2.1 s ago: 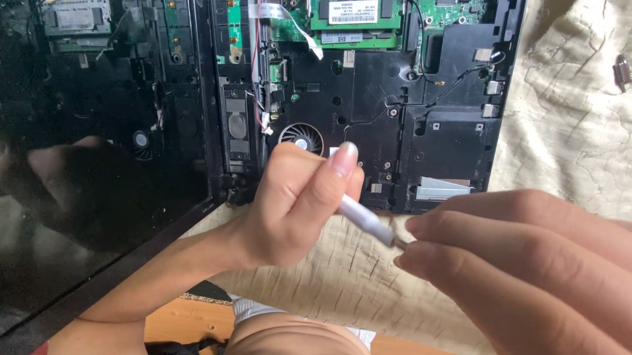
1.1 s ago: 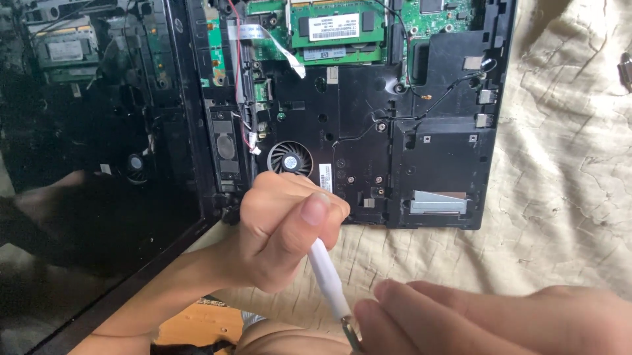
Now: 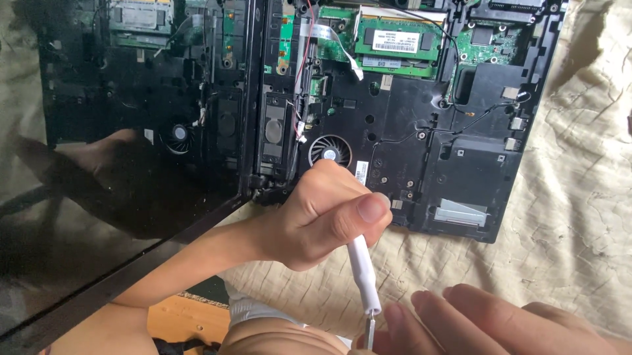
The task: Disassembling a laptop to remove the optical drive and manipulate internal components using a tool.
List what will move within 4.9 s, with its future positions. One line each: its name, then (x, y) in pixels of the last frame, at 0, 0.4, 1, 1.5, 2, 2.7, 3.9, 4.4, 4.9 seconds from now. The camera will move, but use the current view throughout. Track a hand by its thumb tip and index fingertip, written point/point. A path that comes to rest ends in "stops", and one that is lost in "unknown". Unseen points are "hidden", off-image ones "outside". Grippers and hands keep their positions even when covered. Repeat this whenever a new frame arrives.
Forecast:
white screwdriver handle: (357, 245) (358, 244) (360, 239) (363, 228) (365, 229) (365, 233) (369, 237) (375, 243) (381, 243)
small metal screwdriver bit: (369, 331) (378, 326) (396, 309) hidden hidden hidden (407, 299) hidden hidden
left hand: (378, 208)/(339, 248) (378, 205)/(338, 247) (377, 202)/(342, 247) (377, 192)/(346, 241) (378, 189)/(348, 242) (379, 193)/(351, 245) (386, 195)/(352, 251) (401, 209)/(359, 266) (407, 210)/(362, 269)
right hand: (437, 345)/(417, 309) (421, 335)/(429, 306) (394, 309)/(413, 307) (395, 294)/(396, 283) (400, 305)/(409, 280) (407, 313)/(406, 289) (412, 303)/(427, 289) (417, 295)/(429, 293) (432, 286)/(432, 273)

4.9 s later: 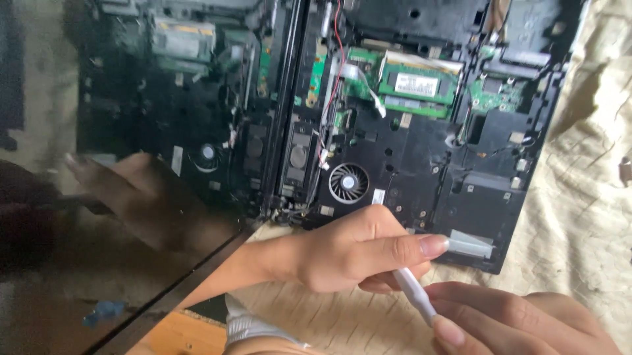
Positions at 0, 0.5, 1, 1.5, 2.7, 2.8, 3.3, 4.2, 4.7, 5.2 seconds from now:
white screwdriver handle: (403, 274) (392, 263) (393, 258) (413, 244) (412, 211) (422, 201) (430, 207) (426, 213) (433, 218) (438, 221)
small metal screwdriver bit: hidden hidden hidden hidden (495, 188) (492, 188) (484, 178) (495, 204) (511, 217) (515, 221)
left hand: (428, 245)/(383, 299) (421, 237)/(360, 267) (420, 229)/(358, 257) (423, 223)/(374, 252) (418, 194)/(412, 248) (413, 189)/(429, 232) (427, 211)/(444, 234) (425, 215)/(449, 232) (432, 221)/(453, 237) (434, 223)/(455, 239)
right hand: (442, 318)/(442, 306) (426, 319)/(419, 297) (424, 314)/(429, 295) (451, 276)/(458, 255) (500, 194)/(511, 179) (496, 198)/(507, 180) (503, 186)/(510, 167) (524, 227)/(517, 213) (544, 228)/(529, 220) (541, 227)/(531, 209)

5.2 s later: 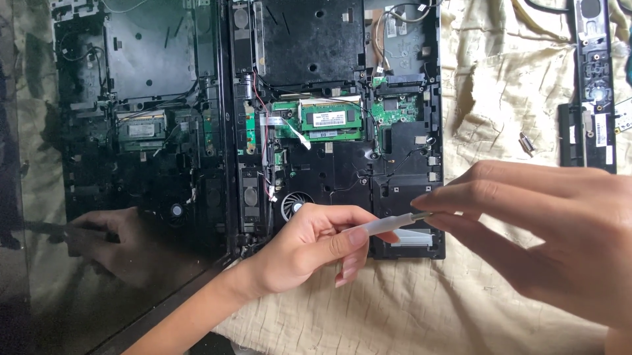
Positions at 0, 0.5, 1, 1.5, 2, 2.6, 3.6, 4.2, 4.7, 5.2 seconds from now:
white screwdriver handle: (371, 228) (370, 228) (367, 228) (366, 228) (366, 225) (363, 227) (350, 232) (356, 224) (351, 236) (356, 235)
small metal screwdriver bit: (422, 215) (420, 210) (412, 213) (414, 210) (419, 204) (411, 210) (405, 211) hidden hidden hidden
left hand: (365, 231)/(392, 241) (362, 233)/(391, 241) (362, 233)/(391, 241) (360, 233)/(390, 239) (360, 231)/(389, 238) (354, 226)/(385, 245) (344, 215)/(358, 266) (346, 221)/(360, 253) (348, 236)/(336, 266) (346, 231)/(336, 269)
right hand: (444, 216)/(428, 203) (448, 208)/(439, 202) (433, 222)/(425, 218) (432, 219)/(425, 207) (443, 200)/(451, 197) (431, 204)/(431, 202) (418, 237)/(421, 192) (397, 195)/(437, 217) (391, 215)/(425, 235) (398, 198)/(419, 217)

